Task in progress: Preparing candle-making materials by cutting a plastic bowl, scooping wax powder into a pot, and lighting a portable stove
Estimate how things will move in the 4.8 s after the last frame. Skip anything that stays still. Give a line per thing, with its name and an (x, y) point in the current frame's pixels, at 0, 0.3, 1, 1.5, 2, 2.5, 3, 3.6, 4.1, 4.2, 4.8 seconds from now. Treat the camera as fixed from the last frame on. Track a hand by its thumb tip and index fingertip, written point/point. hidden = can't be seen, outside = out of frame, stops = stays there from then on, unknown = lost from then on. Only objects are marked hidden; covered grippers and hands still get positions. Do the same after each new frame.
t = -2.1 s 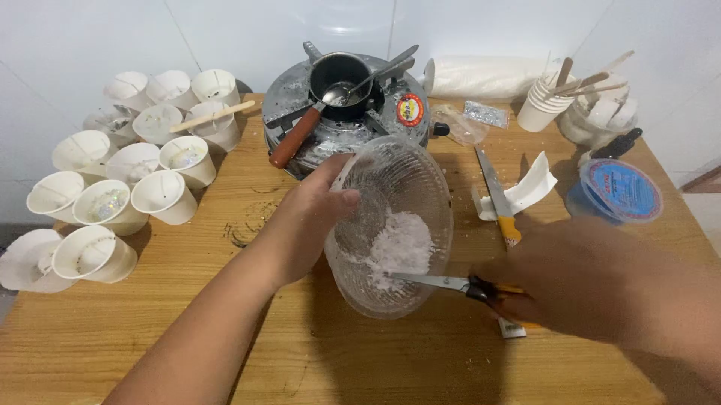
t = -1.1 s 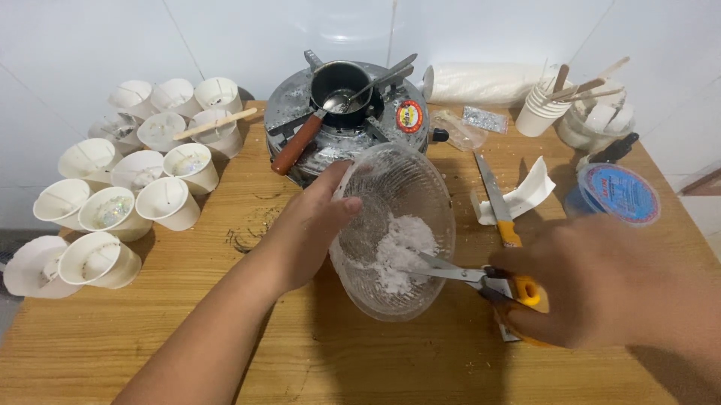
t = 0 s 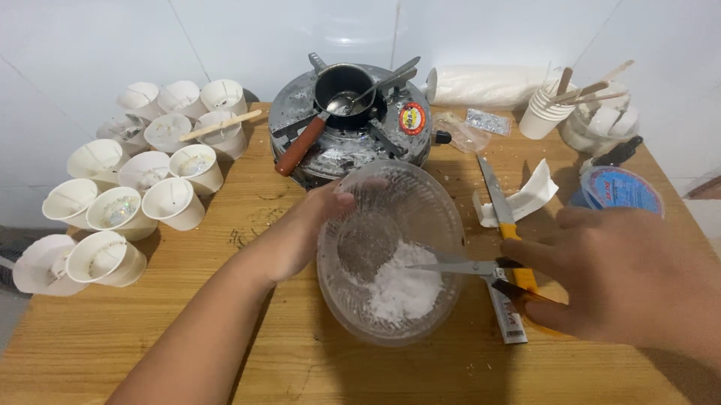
orange-handled scissors: (491, 269) (480, 279) (486, 278) (482, 276) (470, 287) (455, 302) (460, 299) (454, 303) (471, 292) (460, 293) (467, 280)
right hand: (523, 304)/(498, 255) (514, 293)/(518, 274) (514, 297)/(523, 272) (514, 298)/(513, 274) (499, 300)/(502, 286) (484, 326)/(495, 304) (479, 342)/(500, 312) (485, 333)/(494, 302) (493, 327)/(504, 302) (483, 327)/(499, 298) (491, 303)/(505, 286)

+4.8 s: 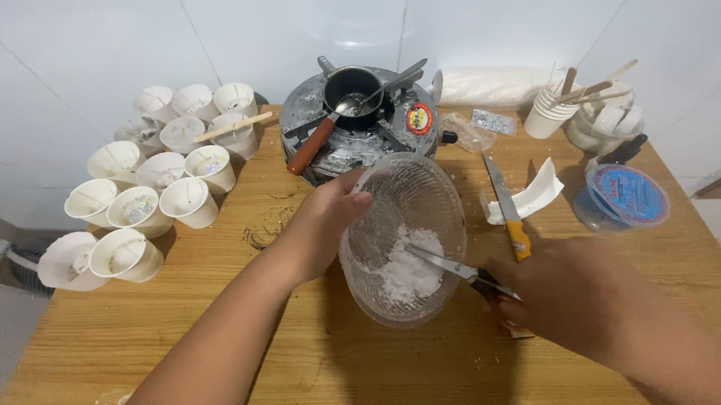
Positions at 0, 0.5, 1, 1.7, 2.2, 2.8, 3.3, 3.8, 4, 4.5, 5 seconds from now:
orange-handled scissors: (473, 276) (476, 265) (486, 276) (478, 321) (488, 314) (482, 312) (469, 311) (476, 300) (479, 295) (478, 285) (496, 275)
right hand: (497, 298)/(511, 282) (503, 294)/(498, 260) (504, 316)/(526, 288) (520, 354)/(505, 331) (522, 340)/(526, 325) (509, 325)/(527, 318) (515, 334)/(511, 316) (505, 326)/(513, 304) (525, 320)/(518, 300) (511, 317)/(514, 294) (528, 306)/(538, 282)

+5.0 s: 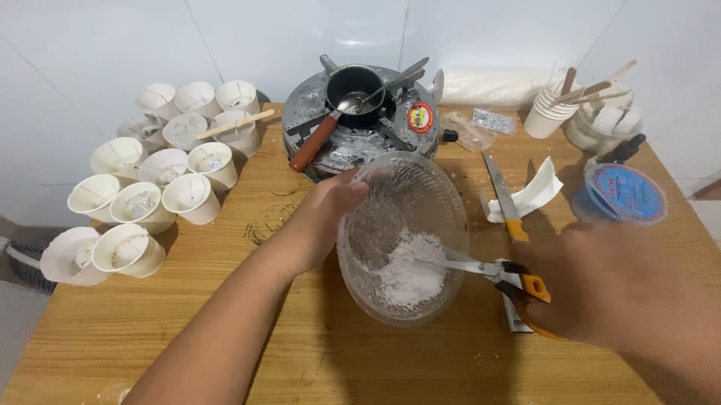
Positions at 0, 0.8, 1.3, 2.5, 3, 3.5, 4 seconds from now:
orange-handled scissors: (496, 271) (494, 289) (498, 297) (485, 314) (486, 316) (497, 301) (480, 293)
left hand: (364, 183)/(400, 176) (366, 185)/(405, 175) (370, 198)/(398, 182) (377, 196)/(403, 183) (377, 192)/(404, 179) stops
right hand: (527, 301)/(537, 278) (522, 316)/(542, 301) (526, 327)/(535, 316) (516, 332)/(528, 321) (511, 337)/(531, 330) (524, 326)/(536, 307) (518, 314)/(518, 295)

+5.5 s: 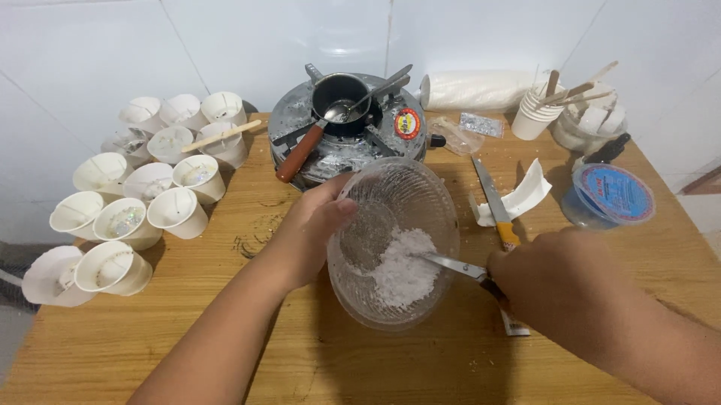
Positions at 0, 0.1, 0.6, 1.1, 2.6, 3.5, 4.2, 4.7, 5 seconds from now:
orange-handled scissors: (479, 273) (483, 272) (464, 270) (480, 272) (444, 285) (453, 277) (439, 297) (434, 297) (449, 321)
left hand: (353, 197)/(385, 184) (351, 195)/(385, 183) (356, 205)/(388, 197) (355, 201)/(381, 183) (360, 218)/(389, 177) (363, 216)/(391, 176) (359, 223)/(390, 174) (360, 218)/(388, 171) (356, 209)/(380, 167)
right hand: (531, 272)/(526, 284) (526, 271)/(532, 277) (505, 287)/(511, 283) (505, 297)/(528, 292) (450, 279)/(463, 339) (463, 248)/(460, 328) (449, 279)/(453, 348) (445, 281)/(450, 347) (464, 296)/(462, 381)

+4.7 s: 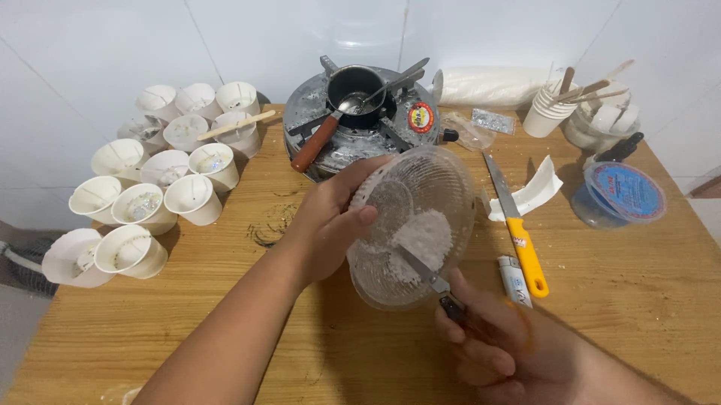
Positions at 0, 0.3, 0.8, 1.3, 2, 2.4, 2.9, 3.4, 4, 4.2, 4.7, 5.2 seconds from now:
orange-handled scissors: (443, 289) (456, 313) (456, 309) (458, 308) (450, 306) (463, 316) (443, 301) (448, 303) (464, 305) (458, 301) (459, 304) (472, 300)
left hand: (375, 207)/(401, 163) (371, 198)/(393, 159) (371, 199)/(395, 158) (372, 196)/(393, 159) (376, 208)/(396, 159) (368, 193)/(389, 155) (368, 197)/(395, 162) (375, 199)/(403, 167) (363, 196)/(400, 168) (362, 193)/(400, 168) (359, 196)/(399, 171) (362, 192)/(399, 164)
right hand: (454, 273)/(457, 338) (472, 289)/(468, 372) (471, 281)/(464, 373) (472, 286)/(464, 373) (453, 291)/(458, 371) (471, 300)/(467, 388) (441, 301)/(458, 364) (445, 292)/(452, 363) (462, 294)/(469, 359) (448, 302)/(467, 361) (465, 298)/(462, 368) (487, 281)/(492, 292)

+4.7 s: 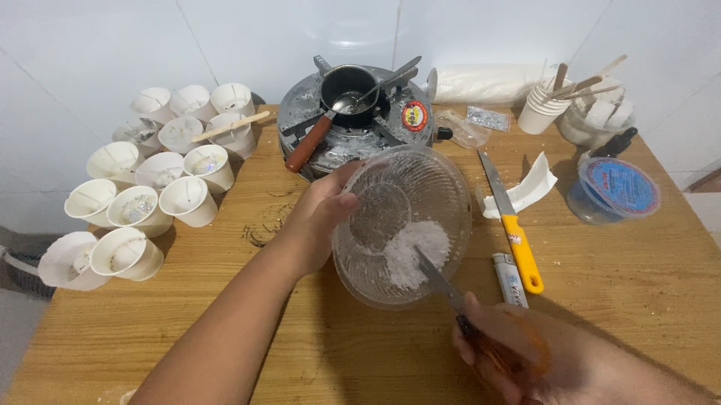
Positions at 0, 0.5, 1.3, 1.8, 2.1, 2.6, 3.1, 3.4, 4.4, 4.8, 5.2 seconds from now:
clear plastic bowl with wax powder: (401, 226) (401, 223) (424, 232) (422, 228) (428, 230) (422, 226) (413, 217) (411, 216) (411, 220) (408, 216) (397, 207)
orange-handled scissors: (457, 301) (470, 298) (523, 284) (532, 264) (528, 251) (510, 261) (493, 255) (494, 247) (494, 261) (482, 261) (489, 242)
left hand: (355, 195)/(396, 169) (358, 191)/(395, 163) (380, 182)/(411, 170) (352, 193)/(397, 168) (359, 202)/(399, 174) (361, 200)/(392, 170) (352, 188)/(386, 165) (351, 186)/(388, 158) (355, 189)/(392, 166) (347, 186)/(383, 162) (338, 182)/(372, 150)
right hand: (463, 295)/(460, 365) (485, 278)/(490, 290) (505, 319)/(530, 325) (537, 309)/(578, 298) (541, 282)/(529, 244) (525, 263)/(518, 214) (563, 230)/(540, 255) (511, 269)/(529, 246) (526, 266)/(540, 275) (502, 296)/(515, 260) (502, 274)/(536, 243)

